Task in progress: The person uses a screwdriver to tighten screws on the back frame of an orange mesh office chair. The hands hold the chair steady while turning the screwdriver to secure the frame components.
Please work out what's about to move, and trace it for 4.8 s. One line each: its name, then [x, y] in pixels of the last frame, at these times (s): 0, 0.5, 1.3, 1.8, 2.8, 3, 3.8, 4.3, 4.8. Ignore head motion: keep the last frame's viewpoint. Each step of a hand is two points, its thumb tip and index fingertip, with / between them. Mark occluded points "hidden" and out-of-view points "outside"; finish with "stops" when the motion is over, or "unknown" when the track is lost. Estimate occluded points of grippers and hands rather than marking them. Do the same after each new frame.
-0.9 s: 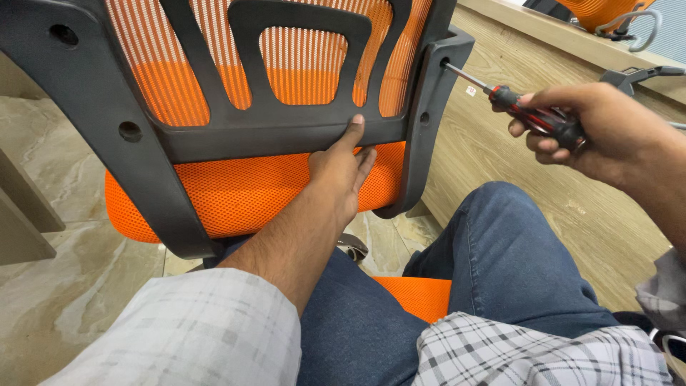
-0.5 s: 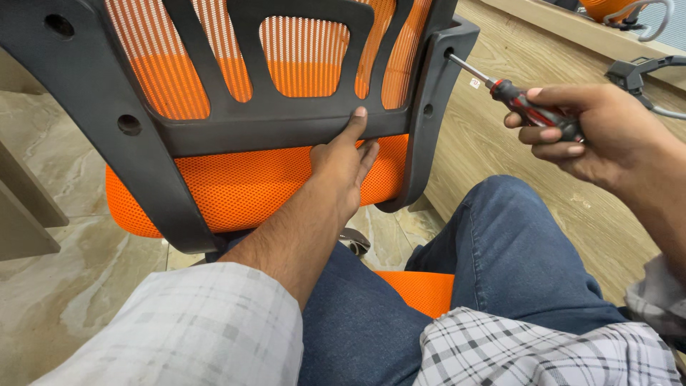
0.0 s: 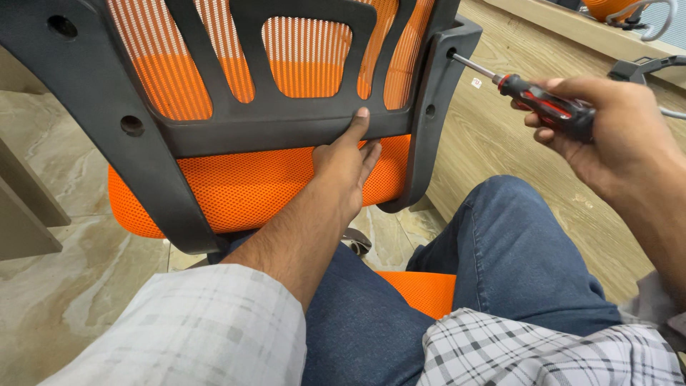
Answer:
red and black screwdriver: [525, 93] [526, 86] [542, 75] [541, 79] [533, 86] [522, 92] [525, 94] [520, 101] [520, 107]
left hand: [366, 114]/[362, 128] [366, 114]/[359, 127] [369, 115]/[360, 128] [369, 116]/[358, 127] [368, 114]/[361, 125] [367, 115]/[359, 126] [370, 119]/[363, 132] [410, 157]/[410, 172] [438, 67]/[452, 19]
right hand: [562, 84]/[536, 88] [543, 95]/[539, 81] [553, 96]/[572, 64] [570, 92]/[581, 67] [561, 105]/[570, 88] [583, 81]/[560, 104] [576, 96]/[561, 105] [573, 99]/[550, 114] [558, 97]/[537, 106]

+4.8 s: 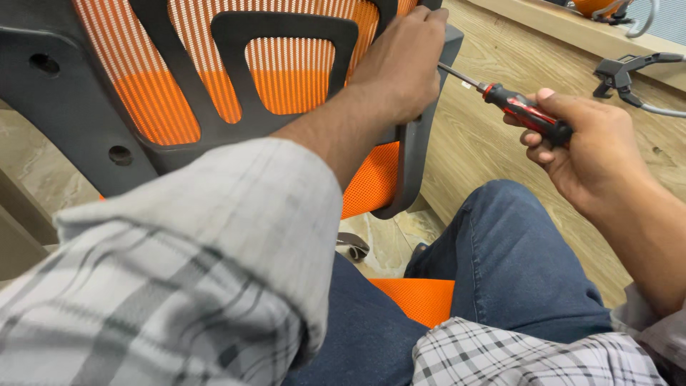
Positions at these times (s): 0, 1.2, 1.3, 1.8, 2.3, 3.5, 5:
red and black screwdriver: [507, 102] [513, 120] [512, 123] [492, 141] [460, 144] [477, 145] [480, 149]
orange mesh office chair: [264, 129] [252, 134] [248, 135] [240, 135] stops
left hand: [424, 66]/[435, 17] [423, 85]/[427, 43] [421, 84]/[425, 46] [421, 91]/[423, 49] [426, 114]/[434, 36] [386, 150]/[388, 117] [405, 113]/[409, 103]
right hand: [544, 91]/[524, 101] [544, 113]/[491, 120] [540, 116]/[481, 126] [516, 125]/[475, 143] [479, 127]/[431, 144] [501, 141]/[460, 140] [494, 151]/[468, 154]

